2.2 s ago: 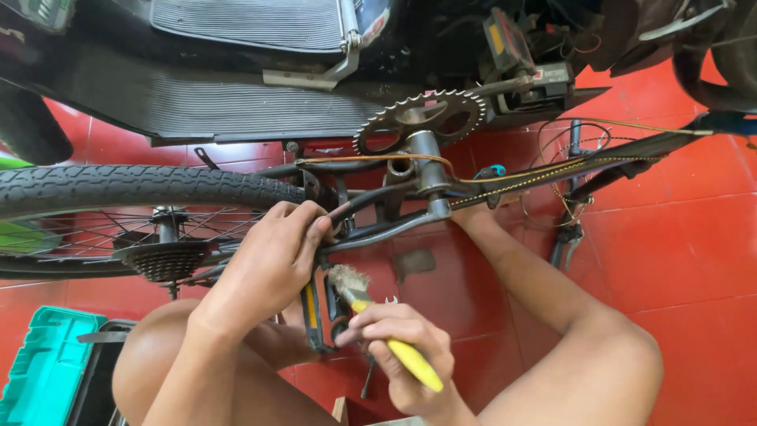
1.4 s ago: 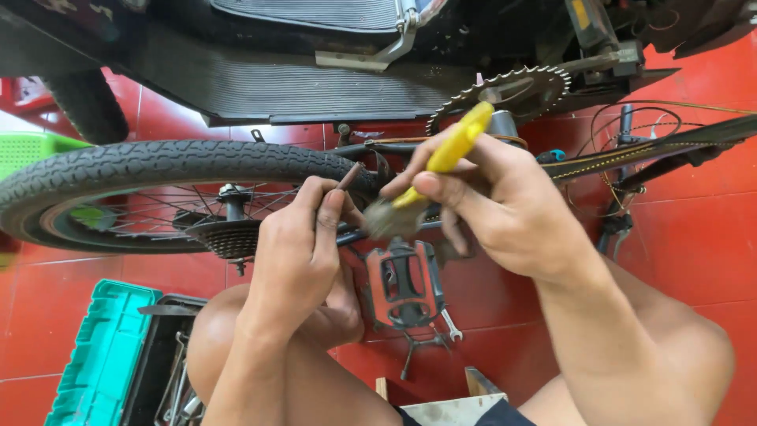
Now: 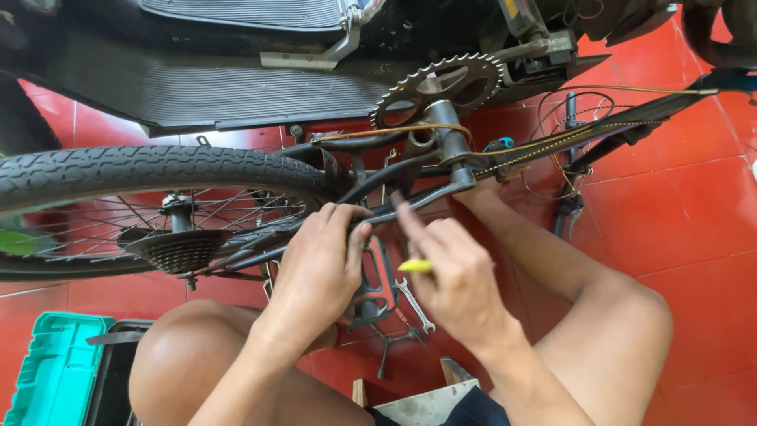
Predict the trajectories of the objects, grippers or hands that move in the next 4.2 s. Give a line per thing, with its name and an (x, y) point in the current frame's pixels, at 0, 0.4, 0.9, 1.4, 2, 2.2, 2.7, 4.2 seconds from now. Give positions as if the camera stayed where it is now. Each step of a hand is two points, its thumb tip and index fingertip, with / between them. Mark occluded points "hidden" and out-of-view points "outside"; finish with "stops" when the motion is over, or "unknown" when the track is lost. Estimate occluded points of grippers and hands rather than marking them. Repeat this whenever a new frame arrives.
yellow-handled paintbrush: (416, 266) (458, 233) (453, 236) (483, 246) (422, 280) (464, 246) (454, 317) (531, 254)
rolled brown sandpaper: (399, 201) (440, 179) (437, 182) (458, 187) (438, 215) (431, 225) (408, 256) (324, 203)
orange and black bicycle pedal: (371, 284) (376, 285) (377, 286) (380, 283) (383, 286) (383, 285) (380, 299) (380, 299)
left hand: (366, 226)/(368, 217) (365, 227)/(370, 219) (365, 229)/(373, 220) (366, 236)/(360, 221) (366, 239)/(363, 223) (368, 239)/(364, 222) (400, 267)/(418, 252) (335, 222)/(341, 208)
right hand: (411, 241)/(395, 202) (459, 215)/(448, 174) (458, 215)/(442, 177) (467, 211)/(462, 184) (420, 259)/(404, 212) (462, 228)/(451, 183) (401, 294)/(433, 269) (503, 230)/(493, 242)

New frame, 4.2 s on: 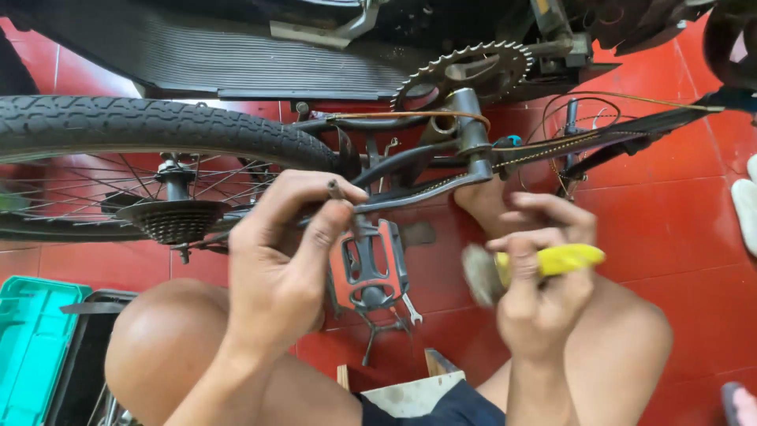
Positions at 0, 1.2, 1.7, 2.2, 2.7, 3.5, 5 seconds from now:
yellow-handled paintbrush: (538, 263) (449, 240) (477, 230) (440, 249) (454, 221) (483, 215) (596, 197)
rolled brown sandpaper: (336, 192) hidden (450, 173) (424, 185) (398, 198) (457, 180) (355, 196)
orange and black bicycle pedal: (368, 266) (377, 291) (389, 280) (390, 280) (394, 280) (397, 284) (408, 308)
silver bicycle crank arm: (423, 194) (425, 197) (427, 201) (438, 196) (440, 195) (430, 203) (452, 203)
left hand: (346, 213)/(354, 199) (386, 201)/(381, 211) (379, 192)/(380, 161) (375, 184)/(369, 136) (375, 178)/(371, 133) (379, 180)/(379, 140) (329, 167)/(336, 170)
right hand: (513, 236)/(500, 248) (456, 229)/(443, 176) (476, 224)/(459, 169) (420, 251)/(403, 195) (424, 230)/(394, 199) (471, 214)/(457, 179) (578, 183)/(587, 181)

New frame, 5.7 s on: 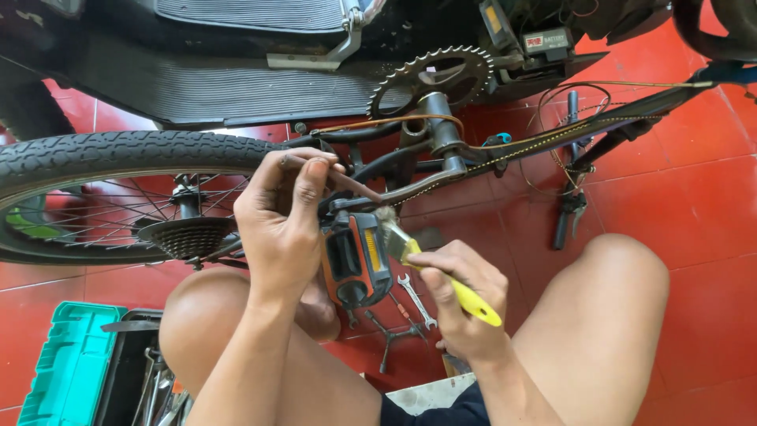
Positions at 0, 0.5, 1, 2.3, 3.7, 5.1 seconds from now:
yellow-handled paintbrush: (435, 270) (492, 275) (512, 260) (463, 226) (426, 244) (476, 224)
rolled brown sandpaper: (345, 181) (434, 226) (482, 226) hidden hidden hidden
orange and black bicycle pedal: (356, 260) (356, 260) (356, 260) (363, 267) (371, 269) (375, 266)
left hand: (323, 169)/(327, 162) (419, 223)/(429, 201) (416, 221)/(414, 198) (382, 198)/(385, 197) (375, 197)/(382, 163) (371, 190)/(378, 143)
right hand: (422, 270)/(410, 263) (433, 248)/(439, 237) (514, 221)/(519, 207) (448, 200)/(446, 172) (408, 230)/(399, 187) (462, 202)/(452, 172)

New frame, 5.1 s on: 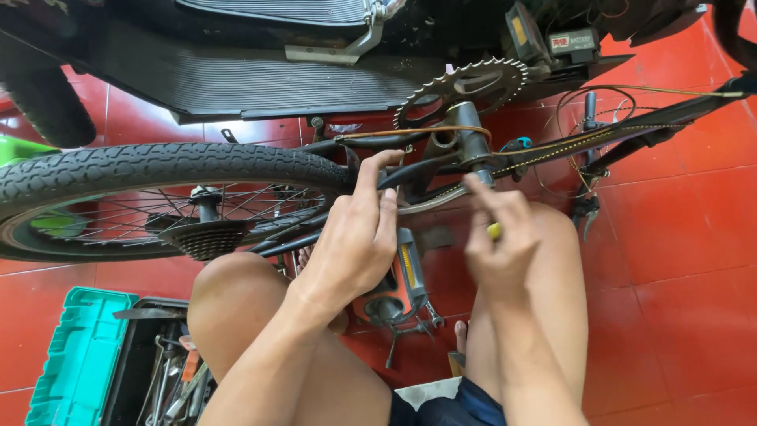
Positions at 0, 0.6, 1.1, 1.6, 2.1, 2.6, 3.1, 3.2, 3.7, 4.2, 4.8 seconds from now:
yellow-handled paintbrush: (494, 232) (520, 260) (491, 221) (468, 238) (493, 233) (488, 267) (508, 250) (466, 256) (450, 264) (426, 265) (444, 240)
rolled brown sandpaper: hidden (476, 213) (402, 171) (404, 157) (402, 160) (459, 211) (492, 197) (455, 206) (461, 209) (416, 219) (464, 192)
orange and black bicycle pedal: (395, 282) (392, 284) (392, 284) (392, 284) (392, 284) (392, 284) (377, 283) (378, 285) (374, 285) (382, 283) (383, 285)
silver bicycle crank arm: (433, 202) (467, 186) (467, 186) (467, 186) (467, 186) (467, 186) (431, 192) (433, 194) (428, 193) (434, 194) (434, 196)
left hand: (389, 199)/(396, 150) (481, 229)/(492, 208) (385, 152)/(373, 147) (374, 134)/(363, 132) (370, 136)/(360, 137) (441, 197)/(447, 177) (396, 195)/(393, 201) (394, 195)/(393, 208) (392, 193)/(391, 208) (393, 195)/(395, 209) (398, 197)/(401, 212)
right hand: (479, 208)/(470, 178) (489, 236)/(501, 223) (518, 234)/(507, 219) (476, 250)/(477, 235) (500, 247)/(500, 236) (505, 255)/(475, 247) (493, 215)/(502, 184) (451, 226)/(447, 192) (462, 232)/(464, 201) (415, 243)/(411, 207) (472, 188)/(450, 204)

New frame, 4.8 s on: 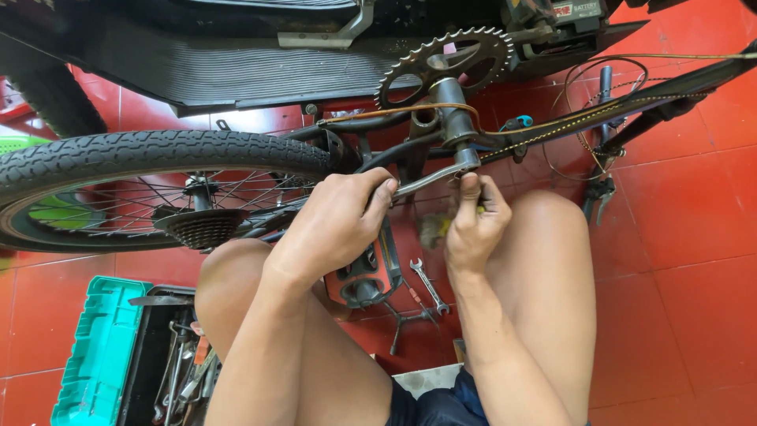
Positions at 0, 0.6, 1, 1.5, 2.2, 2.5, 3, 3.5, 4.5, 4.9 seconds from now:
yellow-handled paintbrush: (444, 226) (400, 238) (410, 229) (403, 232) (415, 221) (420, 217) (429, 209) (432, 228) (443, 280) (516, 236)
rolled brown sandpaper: (464, 176) (420, 196) (455, 181) hidden hidden hidden hidden hidden (453, 216) (406, 174)
silver bicycle crank arm: (426, 180) (431, 180) (428, 183) (426, 180) (430, 181) (429, 181) (423, 182) (426, 182) (403, 196) (403, 196)
left hand: (388, 181)/(395, 197) (388, 181)/(395, 184) (385, 184)/(392, 191) (380, 179)/(388, 187) (394, 181)/(392, 169) (392, 181)/(392, 171) (391, 179)/(389, 166) (392, 177)/(394, 162) (444, 226)/(463, 202) (369, 160)/(354, 145)
right hand: (472, 172)/(450, 190) (423, 187)/(405, 208) (470, 177)/(439, 197) (387, 205)/(381, 225) (406, 208)/(398, 212) (389, 214)/(390, 215) (458, 181)/(440, 205) (377, 216)/(386, 220) (464, 223)/(444, 244) (641, 207)/(612, 206)

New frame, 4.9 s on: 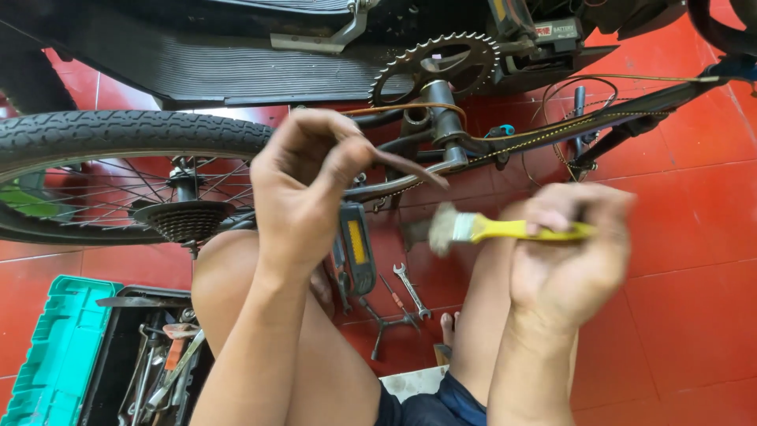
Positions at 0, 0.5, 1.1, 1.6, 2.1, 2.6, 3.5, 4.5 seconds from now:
yellow-handled paintbrush: (503, 228) (443, 244) (484, 228) (431, 241) (436, 248) (485, 242) (491, 244) (495, 244)
rolled brown sandpaper: (402, 164) (374, 137) (318, 124) (320, 126) (326, 134) (385, 165) (443, 208) (446, 198)
orange and black bicycle pedal: (352, 248) (352, 248) (352, 248) (351, 254) (348, 255) (358, 268) stops
left hand: (367, 149)/(353, 135) (342, 111)/(338, 115) (265, 107)/(268, 110) (264, 111)/(265, 108) (276, 117)/(272, 110) (363, 140)/(364, 120) (438, 194)/(445, 171) (447, 210)/(438, 203)
right hand: (615, 201)/(590, 200) (423, 205)/(425, 194) (471, 205)/(486, 196) (400, 234)/(401, 213) (398, 235)/(401, 215) (458, 203)/(445, 189) (461, 222)/(445, 222) (461, 225)/(456, 210)

